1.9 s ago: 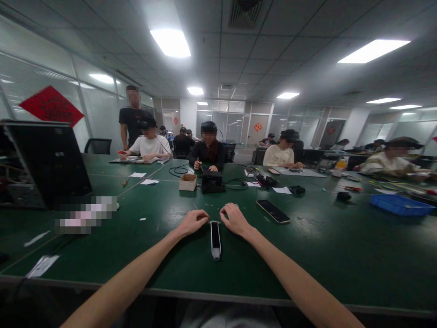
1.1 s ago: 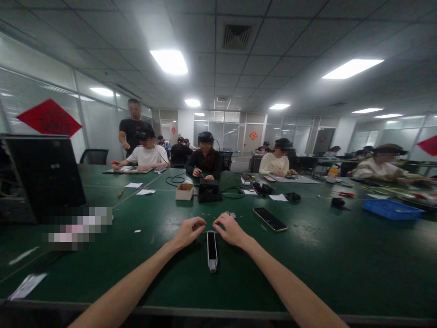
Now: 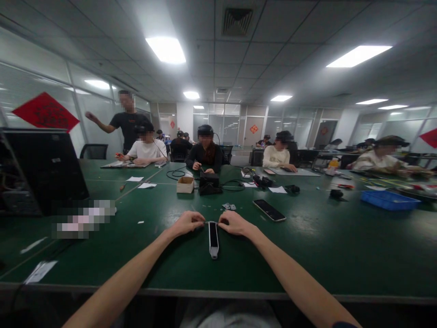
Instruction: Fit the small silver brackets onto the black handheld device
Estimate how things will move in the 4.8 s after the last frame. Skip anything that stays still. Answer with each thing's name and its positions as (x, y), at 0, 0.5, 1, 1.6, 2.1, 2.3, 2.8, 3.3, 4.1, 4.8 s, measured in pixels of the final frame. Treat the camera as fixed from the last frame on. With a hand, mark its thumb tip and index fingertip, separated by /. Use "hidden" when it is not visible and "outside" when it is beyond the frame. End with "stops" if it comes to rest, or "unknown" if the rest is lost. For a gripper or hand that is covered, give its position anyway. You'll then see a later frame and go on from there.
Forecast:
right hand: (220, 225)/(220, 226) (219, 225)/(220, 226) (219, 226)/(220, 226) (219, 226)/(220, 227) (219, 226)/(221, 226) (219, 225)/(220, 226) (218, 225)/(219, 226) (255, 204)/(266, 200) (230, 218)/(227, 218) (220, 228)/(219, 228)

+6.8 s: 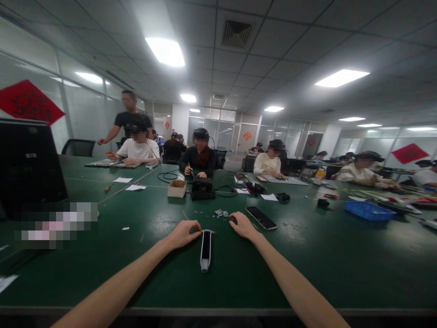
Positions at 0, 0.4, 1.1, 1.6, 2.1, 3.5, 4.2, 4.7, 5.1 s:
small silver bracket: (218, 212) (218, 212) (207, 214) (190, 226) (190, 234) (193, 231) hidden hidden hidden
small silver bracket: (225, 214) (220, 213) (211, 212) hidden hidden hidden hidden hidden (216, 237)
left hand: (201, 233)/(201, 232) (199, 235)/(201, 232) (198, 218)/(198, 219) (195, 218)/(192, 220) (194, 226)/(194, 227) (198, 235)/(198, 234) stops
right hand: (231, 222)/(230, 218) (219, 210)/(221, 210) (210, 210)/(209, 212) (216, 218)/(215, 219) (219, 229)/(217, 231) (222, 229)/(223, 225) (216, 232)/(213, 233) stops

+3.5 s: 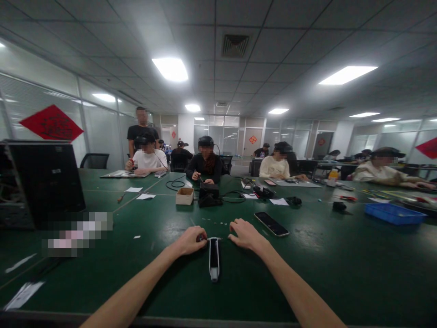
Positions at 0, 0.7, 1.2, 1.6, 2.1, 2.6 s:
right hand: (231, 235)/(232, 232) (225, 239)/(222, 240) stops

